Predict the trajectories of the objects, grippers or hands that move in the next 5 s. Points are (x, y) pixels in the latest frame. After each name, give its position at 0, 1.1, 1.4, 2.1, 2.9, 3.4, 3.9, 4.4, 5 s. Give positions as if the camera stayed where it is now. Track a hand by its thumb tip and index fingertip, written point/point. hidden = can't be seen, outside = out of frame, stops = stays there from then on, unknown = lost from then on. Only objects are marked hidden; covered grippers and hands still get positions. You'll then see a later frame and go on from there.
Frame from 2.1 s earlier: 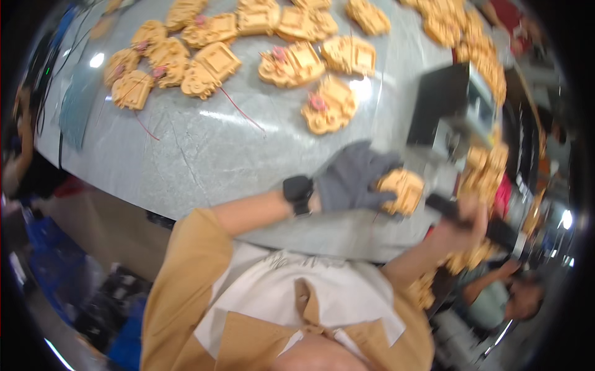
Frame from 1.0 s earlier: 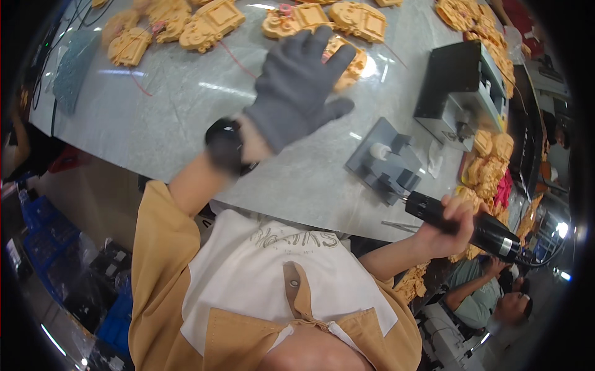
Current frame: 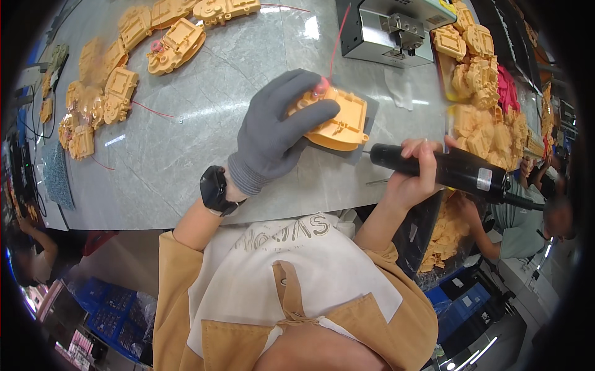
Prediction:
black electric screwdriver: (442, 169) (441, 164) (438, 171) (488, 32) (487, 30) (443, 179) (421, 153) (421, 154) (472, 111)
orange plastic gearbox housing: (330, 117) (350, 121) (319, 125) (310, 112) (314, 111) (314, 112) stops
left hand: (300, 125)/(334, 103) (352, 156)/(358, 93) (330, 160)/(326, 84) (304, 146)/(295, 96) (307, 150)/(291, 96) (307, 145)/(289, 93) (308, 150)/(289, 95) (305, 147)/(287, 96) (303, 146)/(286, 94)
right hand: (425, 146)/(447, 136) (430, 144)/(448, 132) (426, 149)/(447, 136) outside (451, 3)/(479, 1) (427, 157)/(487, 112) (373, 117)/(436, 81) (399, 140)/(455, 94) (448, 75)/(486, 51)

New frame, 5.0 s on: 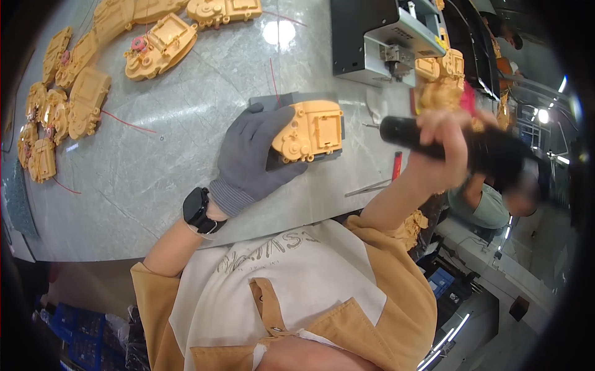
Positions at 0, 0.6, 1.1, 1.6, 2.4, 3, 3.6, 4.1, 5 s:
black electric screwdriver: (465, 150) (409, 207) (400, 194) (490, 152) (441, 132) (413, 116) (410, 110) (453, 204) (436, 195)
left hand: (298, 161)/(289, 109) (302, 163)/(299, 110) (304, 163)/(296, 112) (300, 160)/(290, 106) (303, 160)/(296, 102) (304, 163)/(295, 107) (308, 165)/(294, 111) (319, 135)/(303, 88) (171, 56)/(152, 17)
right hand: (454, 123)/(484, 104) (367, 197)/(426, 148) (345, 180)/(400, 141) (500, 133)/(510, 120) (411, 97)/(448, 64) (381, 84)/(426, 48) (359, 87)/(414, 49) (454, 195)/(480, 169) (438, 182)/(451, 158)

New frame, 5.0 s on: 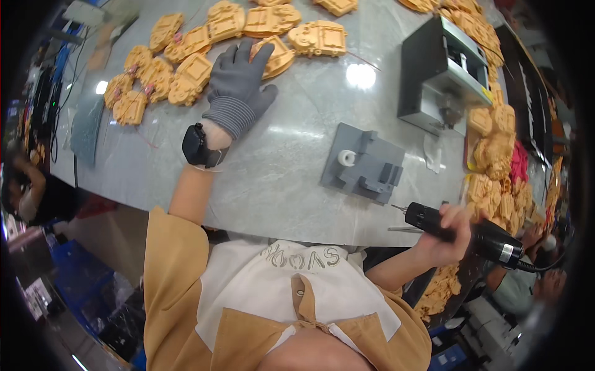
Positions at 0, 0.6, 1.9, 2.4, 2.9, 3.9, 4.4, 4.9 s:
black electric screwdriver: (465, 234) (462, 246) (456, 241) (455, 240) (501, 228) (462, 214) (460, 193) (461, 188)
orange plastic gearbox housing: (268, 58) (373, 193) (388, 160) (384, 163) (390, 171) (364, 154) stops
left hand: (269, 71)/(260, 36) (369, 164)/(381, 125) (395, 152)/(393, 135) (393, 145)/(388, 139) (389, 197)/(406, 154) (350, 180)/(365, 136) stops
right hand: (468, 219)/(484, 201) (464, 233)/(478, 221) (455, 226)/(469, 217) (453, 224)/(468, 214) (502, 204)/(516, 196) (451, 195)/(493, 173) (445, 172)/(484, 149) (424, 152)/(461, 150)

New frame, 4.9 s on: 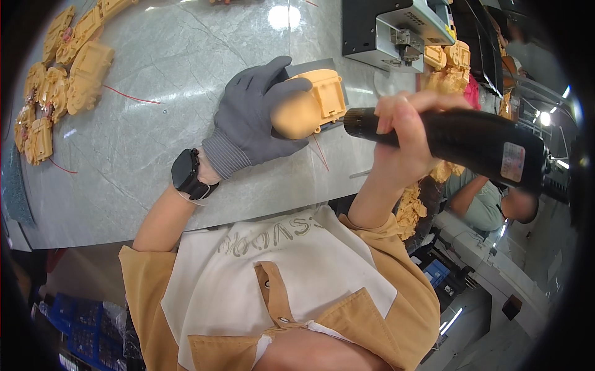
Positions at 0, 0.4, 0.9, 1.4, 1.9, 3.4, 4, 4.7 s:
black electric screwdriver: (448, 139) (451, 135) (448, 144) (446, 156) (504, 120) (426, 163) (413, 163) (371, 171)
right hand: (398, 98)/(442, 94) (398, 98)/(435, 84) (411, 107)/(447, 97) (413, 116)/(449, 107) (499, 83)/(519, 94) (355, 129)/(419, 105) (347, 134)/(423, 91) (335, 163)/(409, 134)

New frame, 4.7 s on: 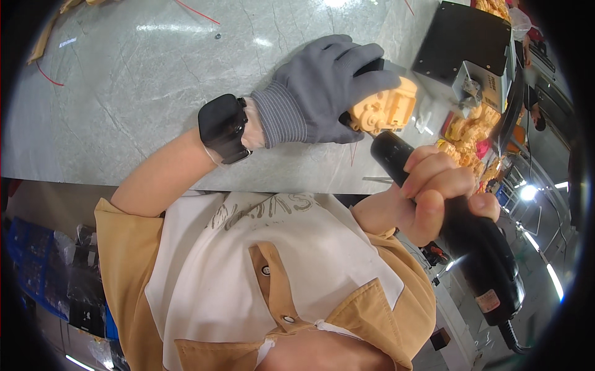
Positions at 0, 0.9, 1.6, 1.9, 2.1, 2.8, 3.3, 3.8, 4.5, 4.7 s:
black electric screwdriver: (456, 215) (517, 156) (518, 155) (499, 209) (503, 197) (509, 163) (498, 157) (470, 231) (454, 219) (459, 220)
orange plastic gearbox housing: (383, 107) (384, 103) (384, 100) (382, 99) (382, 102) (382, 103) (383, 107) (397, 102) (378, 107) (375, 105)
left hand: (355, 121)/(395, 78) (353, 126)/(390, 76) (357, 127)/(390, 69) (354, 126)/(392, 68) (353, 126)/(393, 69) (357, 131)/(397, 68) (360, 126)/(390, 68) (387, 108)/(387, 59) (367, 112)/(349, 40) (366, 130)/(365, 78)
right hand: (428, 194)/(490, 202) (516, 128)/(524, 136) (512, 130)/(524, 138) (496, 181)/(524, 180) (500, 154)/(526, 158) (493, 114)/(526, 127) (486, 122)/(521, 124) (481, 229)/(501, 222) (459, 213)/(484, 206) (465, 219)/(490, 207)

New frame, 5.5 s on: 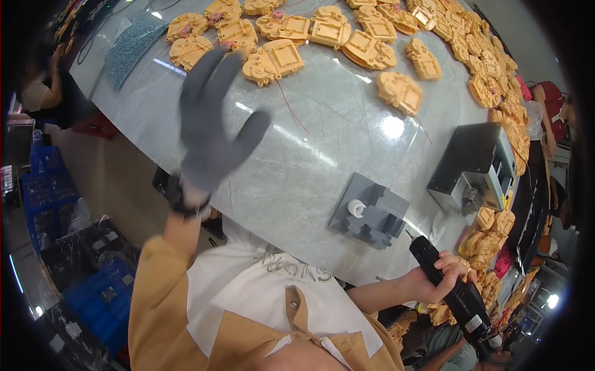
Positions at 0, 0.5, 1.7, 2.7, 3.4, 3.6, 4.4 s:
black electric screwdriver: (453, 289) (443, 311) (473, 291) (446, 273) (512, 239) (468, 276) (431, 269)
orange plastic gearbox housing: (273, 62) (384, 219) (388, 215) (384, 217) (387, 216) stops
left hand: (247, 115)/(221, 68) (364, 238)/(406, 202) (367, 233)/(402, 195) (364, 234)/(398, 195) (365, 233)/(396, 193) (366, 234)/(398, 193) (368, 233)/(401, 195)
right hand: (455, 273)/(476, 268) (452, 303)/(468, 301) (476, 269)/(504, 265) (427, 258)/(465, 251) (509, 210)/(524, 216) (464, 271)/(497, 259) (394, 247)/(443, 248)

